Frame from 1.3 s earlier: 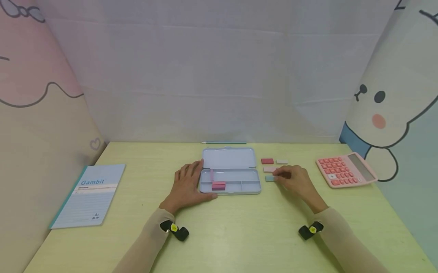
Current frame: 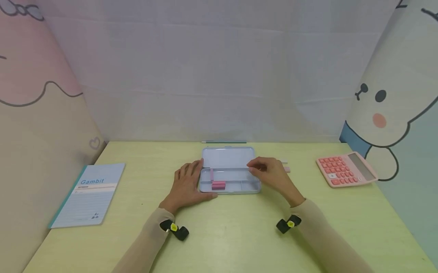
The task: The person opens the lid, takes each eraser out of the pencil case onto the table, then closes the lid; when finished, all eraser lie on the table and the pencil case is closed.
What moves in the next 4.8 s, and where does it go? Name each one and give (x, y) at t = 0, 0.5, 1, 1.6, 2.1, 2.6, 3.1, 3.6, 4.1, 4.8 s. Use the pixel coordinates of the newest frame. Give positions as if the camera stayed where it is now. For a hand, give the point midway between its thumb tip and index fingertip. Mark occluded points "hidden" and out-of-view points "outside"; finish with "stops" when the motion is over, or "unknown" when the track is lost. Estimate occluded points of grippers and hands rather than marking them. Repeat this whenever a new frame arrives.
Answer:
light purple eraser: (212, 175) (212, 175) (212, 175) (212, 175) (213, 174) (216, 170) (224, 173) (241, 174) (257, 176) (276, 176)
right hand: (248, 168) (229, 174) (216, 176) (208, 178) (211, 177) (214, 174) (225, 174) (242, 175) (260, 174) (278, 173)

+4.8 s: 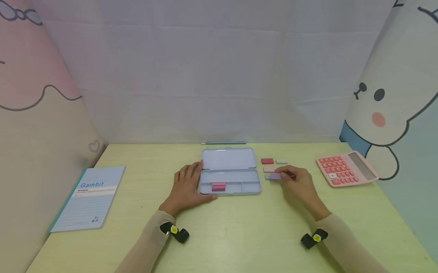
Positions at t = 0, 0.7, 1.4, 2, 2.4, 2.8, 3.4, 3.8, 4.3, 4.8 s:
light purple eraser: (276, 176) (285, 179) stops
right hand: (278, 173) (286, 175) (286, 173) (278, 170) (262, 172) (251, 174) (235, 181) (226, 186) (223, 188) (222, 188)

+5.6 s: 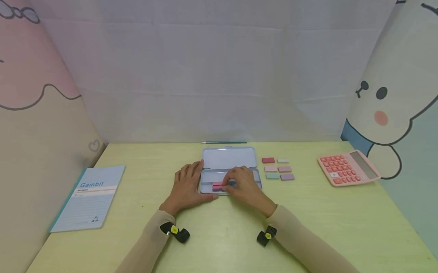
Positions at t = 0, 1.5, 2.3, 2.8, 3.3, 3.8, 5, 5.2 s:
dark pink eraser: (218, 187) (253, 184) (272, 186) stops
right hand: (222, 188) (256, 181) (275, 183) (277, 182) (280, 175) (256, 174) (222, 185) (222, 186)

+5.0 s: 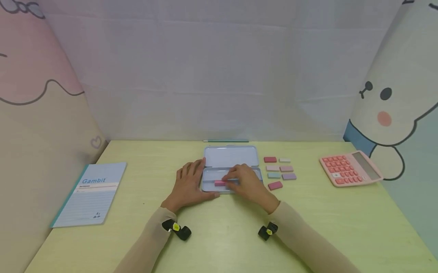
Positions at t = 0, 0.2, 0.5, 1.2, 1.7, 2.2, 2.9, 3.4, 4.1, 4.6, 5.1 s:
bright pink eraser: (220, 184) (220, 184) (221, 184) (225, 182) (245, 181) (267, 183) (286, 184) (291, 185) stops
right hand: (224, 184) (223, 185) (222, 185) (225, 182) (246, 180) (266, 181) (287, 179) (294, 182) (291, 177) (269, 153) (254, 142)

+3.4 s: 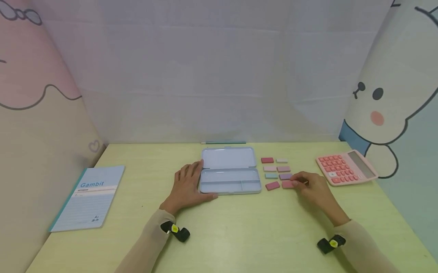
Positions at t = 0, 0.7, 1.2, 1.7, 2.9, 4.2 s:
right hand: (291, 182) (288, 176) (266, 154) (251, 143) (255, 150) unknown

